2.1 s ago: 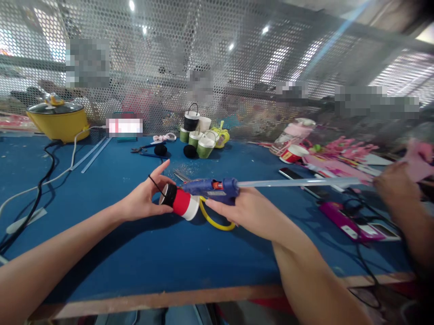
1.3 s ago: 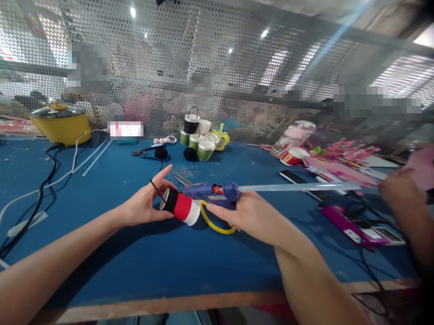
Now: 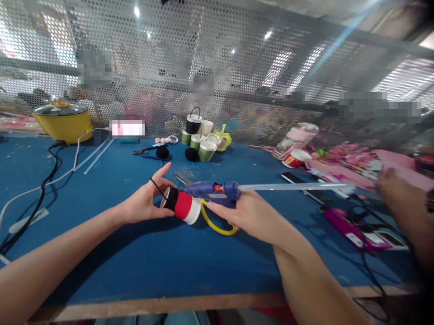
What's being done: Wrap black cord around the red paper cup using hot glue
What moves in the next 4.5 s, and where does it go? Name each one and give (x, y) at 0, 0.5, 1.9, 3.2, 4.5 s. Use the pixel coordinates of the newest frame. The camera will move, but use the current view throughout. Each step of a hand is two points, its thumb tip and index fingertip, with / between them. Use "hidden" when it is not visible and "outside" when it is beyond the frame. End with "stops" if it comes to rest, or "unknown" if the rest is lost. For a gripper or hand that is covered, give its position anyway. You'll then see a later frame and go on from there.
red paper cup with white rim: (182, 205) (183, 205) (179, 203) (180, 201) (186, 214)
blue hot glue gun: (215, 191) (211, 191) (212, 206) (210, 169) (216, 180)
black cord: (157, 185) (157, 185) (156, 185) (156, 182) (177, 178)
left hand: (174, 214)/(170, 162) (175, 215)/(172, 163) (174, 211)/(169, 162) (174, 208)/(168, 162) (176, 223)/(181, 173)
right hand: (209, 200)/(209, 208) (208, 200)/(209, 207) (208, 216)/(202, 212) (211, 173)/(214, 184) (178, 184)/(190, 193)

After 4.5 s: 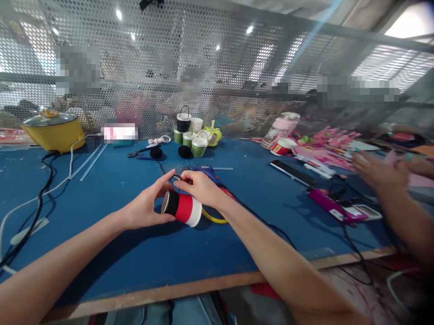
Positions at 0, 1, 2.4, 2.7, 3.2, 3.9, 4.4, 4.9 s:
red paper cup with white rim: (182, 208) (181, 207) (179, 210) (182, 205) (186, 213) (179, 203) (174, 197) (173, 198)
blue hot glue gun: (203, 172) (203, 172) (203, 172) (203, 172) (203, 172) (206, 158) (204, 180) (201, 188)
black cord: (171, 175) (171, 175) (168, 177) (166, 168) (150, 177) (150, 187) (145, 182) (144, 181)
left hand: (174, 217)/(174, 170) (178, 219)/(172, 170) (176, 208)/(170, 171) (178, 206)/(168, 176) (181, 217)/(177, 171) (174, 207)/(167, 163) (169, 199)/(160, 160) (169, 199)/(160, 160)
right hand: (173, 181)/(185, 188) (174, 184)/(181, 189) (171, 186)/(179, 192) (165, 169)/(170, 174) (156, 148)/(159, 156) (207, 172)/(207, 168) (201, 191)/(212, 199) (200, 196)/(223, 206)

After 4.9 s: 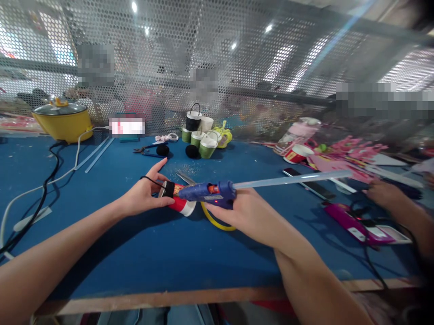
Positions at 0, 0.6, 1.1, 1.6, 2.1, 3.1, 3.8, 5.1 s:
blue hot glue gun: (210, 192) (212, 190) (215, 188) (214, 185) (212, 192) (214, 188) (211, 171) hidden
black cord: (149, 179) (150, 179) (151, 181) (151, 181) (150, 180) (150, 180) (149, 180) (173, 170)
left hand: (174, 200)/(167, 158) (173, 202)/(169, 158) (173, 208)/(173, 159) (173, 208)/(172, 159) (173, 206)/(171, 158) (173, 207)/(172, 157) (173, 207)/(171, 159) (177, 213)/(177, 164)
right hand: (208, 200)/(233, 214) (208, 198)/(227, 215) (209, 196)/(216, 208) (210, 194)/(217, 205) (210, 201)/(231, 217) (209, 196)/(220, 210) (207, 183)/(213, 185) (179, 177)/(188, 184)

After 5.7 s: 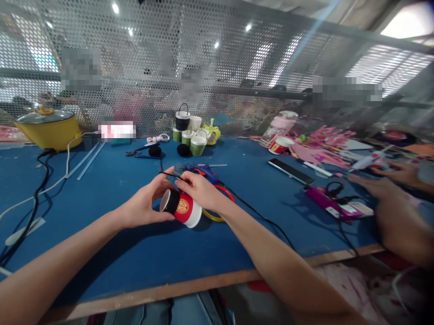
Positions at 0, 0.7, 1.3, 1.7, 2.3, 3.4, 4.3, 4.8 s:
red paper cup with white rim: (182, 207) (179, 207) (178, 208) (178, 208) (183, 212) (179, 203) (170, 193) (170, 194)
blue hot glue gun: (200, 170) (200, 170) (200, 170) (200, 170) (200, 170) (199, 165) (202, 179) (196, 189)
black cord: (172, 174) (172, 174) (169, 175) (170, 176) (169, 174) (154, 189) (146, 180) (146, 179)
left hand: (175, 217)/(175, 168) (181, 217)/(174, 174) (180, 216)/(174, 172) (179, 212)/(174, 174) (178, 215)/(179, 181) (172, 208)/(171, 167) (166, 197)/(161, 159) (166, 197)/(160, 158)
right hand: (175, 181)/(182, 188) (175, 184)/(181, 191) (174, 185)/(180, 191) (172, 187)/(178, 193) (166, 174)/(171, 179) (207, 174)/(202, 167) (199, 189)/(207, 200) (198, 195)/(196, 198)

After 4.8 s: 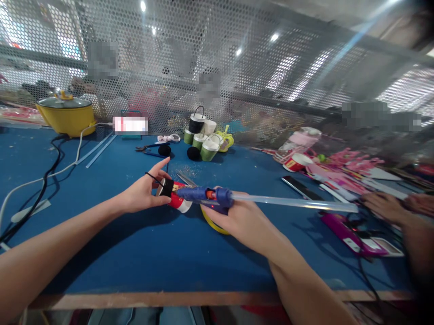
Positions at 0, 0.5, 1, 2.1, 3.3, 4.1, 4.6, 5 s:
blue hot glue gun: (206, 196) (205, 199) (213, 191) (215, 189) (207, 201) (209, 188) (218, 164) (209, 172)
left hand: (171, 199)/(171, 158) (171, 199)/(172, 158) (170, 203)/(176, 160) (170, 205)/(177, 162) (171, 202)/(172, 160) (170, 206)/(177, 162) (173, 206)/(176, 161) (175, 207)/(176, 162)
right hand: (206, 203)/(203, 205) (205, 205)/(204, 211) (209, 201)/(212, 212) (210, 198)/(214, 211) (207, 208)/(204, 209) (207, 197)/(210, 207) (216, 170)/(219, 179) (206, 172)/(206, 174)

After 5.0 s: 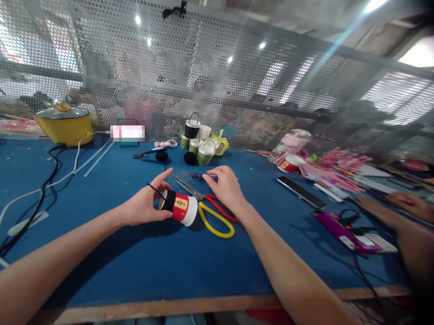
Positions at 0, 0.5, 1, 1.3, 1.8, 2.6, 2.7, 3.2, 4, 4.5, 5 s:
red paper cup with white rim: (179, 207) (182, 211) (187, 219) (189, 219) (191, 219) (186, 215) (187, 216) (186, 219) (188, 222) (192, 231) (190, 225)
black cord: (155, 190) (170, 176) (184, 184) (184, 186) (185, 188) (183, 185) (183, 185) (180, 188) (168, 185) (141, 197) (171, 184)
left hand: (173, 213)/(173, 168) (176, 218)/(179, 175) (176, 226)/(181, 174) (177, 226)/(184, 174) (178, 227)/(188, 181) (179, 217)/(178, 177) (180, 220)/(180, 177) (181, 220)/(181, 180) (182, 223)/(181, 202) (183, 235)/(188, 184) (183, 230)/(176, 172)
right hand: (203, 176)/(203, 178) (173, 183)/(175, 191) (182, 188)/(194, 197) (183, 190)/(192, 199) (184, 190)/(191, 199) (183, 191)/(190, 199) (183, 191)/(189, 200) (181, 194)/(188, 202) (157, 166)/(163, 172) (140, 161)/(143, 166) (209, 182)/(211, 178)

